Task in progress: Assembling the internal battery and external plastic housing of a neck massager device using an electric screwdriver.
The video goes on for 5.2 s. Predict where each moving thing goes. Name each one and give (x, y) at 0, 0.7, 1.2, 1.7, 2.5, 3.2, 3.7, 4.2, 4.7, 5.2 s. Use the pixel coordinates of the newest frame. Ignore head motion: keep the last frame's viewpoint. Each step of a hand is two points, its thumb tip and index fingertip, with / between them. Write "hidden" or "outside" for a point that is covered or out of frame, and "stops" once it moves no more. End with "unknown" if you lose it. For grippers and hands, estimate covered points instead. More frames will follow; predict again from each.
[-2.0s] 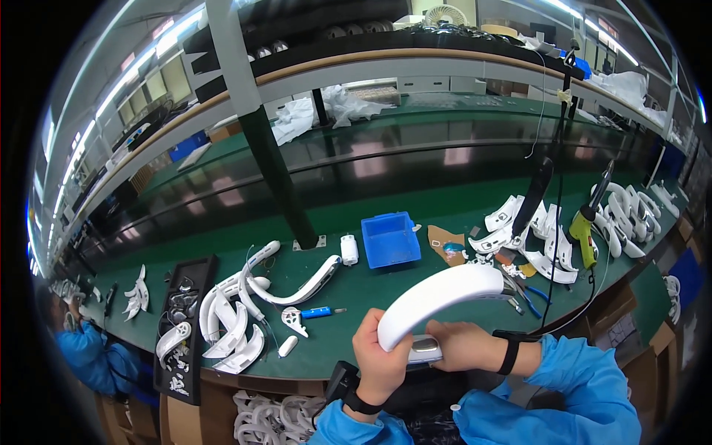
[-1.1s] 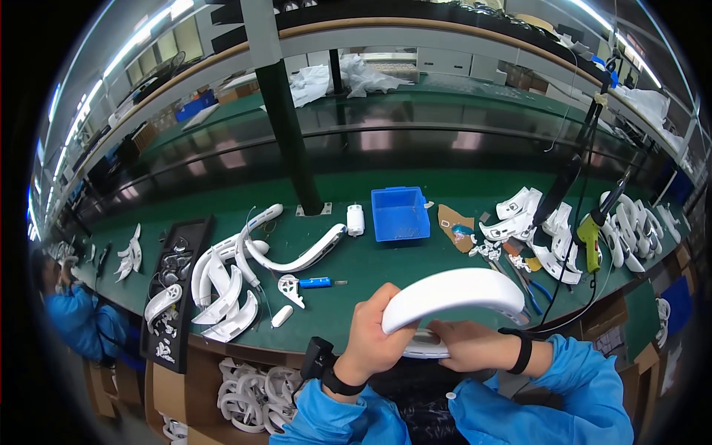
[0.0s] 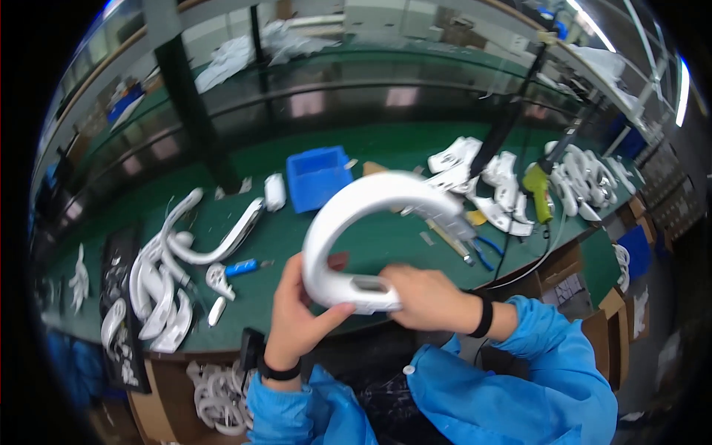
white U-shaped neck massager: (350, 204) (368, 208) (373, 211) (394, 177) (304, 299) (308, 253) (283, 261) (279, 308) (203, 356) (225, 361)
white cover panel with button recess: hidden (341, 282) (332, 289) (327, 273) stops
silver oval end cap: hidden hidden hidden hidden hidden hidden hidden hidden (479, 264) (379, 235)
left hand: (354, 301)/(328, 251) (361, 313)/(341, 255) (350, 312)/(333, 258) (323, 285)/(294, 243) (264, 290)/(331, 247) (334, 229)/(361, 233) (333, 257)/(346, 262) (305, 297)/(324, 293) (118, 335)/(132, 335) (142, 341)/(153, 337)
right hand: (394, 306)/(387, 281) (410, 301)/(400, 274) (422, 285)/(410, 260) (432, 290)/(422, 264) (379, 397)/(347, 382) (388, 382)/(407, 356) (388, 388)/(416, 365) (387, 410)/(415, 389) (473, 227)/(484, 228) (365, 211)/(372, 202)

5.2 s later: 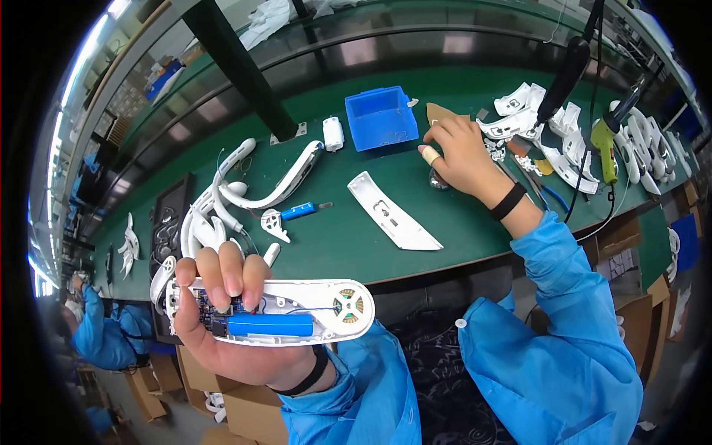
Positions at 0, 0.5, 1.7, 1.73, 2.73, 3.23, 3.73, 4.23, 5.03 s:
white U-shaped neck massager: (267, 310) (311, 280) (285, 336) (285, 335) (179, 276) (162, 238) (165, 238) (175, 222) (174, 224)
curved white housing shell: (211, 260) (211, 260) (211, 260) (211, 260) (224, 271) (229, 275) (237, 292) (239, 287) (214, 284)
white housing panel: (201, 234) (201, 234) (201, 234) (201, 234) (201, 234) (201, 234) (218, 243) (221, 240) (216, 238)
curved white vented housing shell: (225, 277) (225, 277) (225, 277) (225, 277) (225, 277) (225, 277) (225, 277) (242, 262) (241, 265)
left hand: (177, 295)/(190, 289) (251, 289)/(239, 227) (222, 328)/(279, 296) (225, 322)/(277, 292) (163, 283)/(160, 275) (146, 249)/(147, 247) (149, 247)/(151, 245) (159, 229)/(159, 227) (188, 288)/(175, 284)
right hand: (424, 153)/(432, 143) (403, 269)/(375, 237) (419, 345)/(393, 307) (412, 343)/(388, 309) (413, 261)/(411, 259) (409, 271)/(406, 268) stops

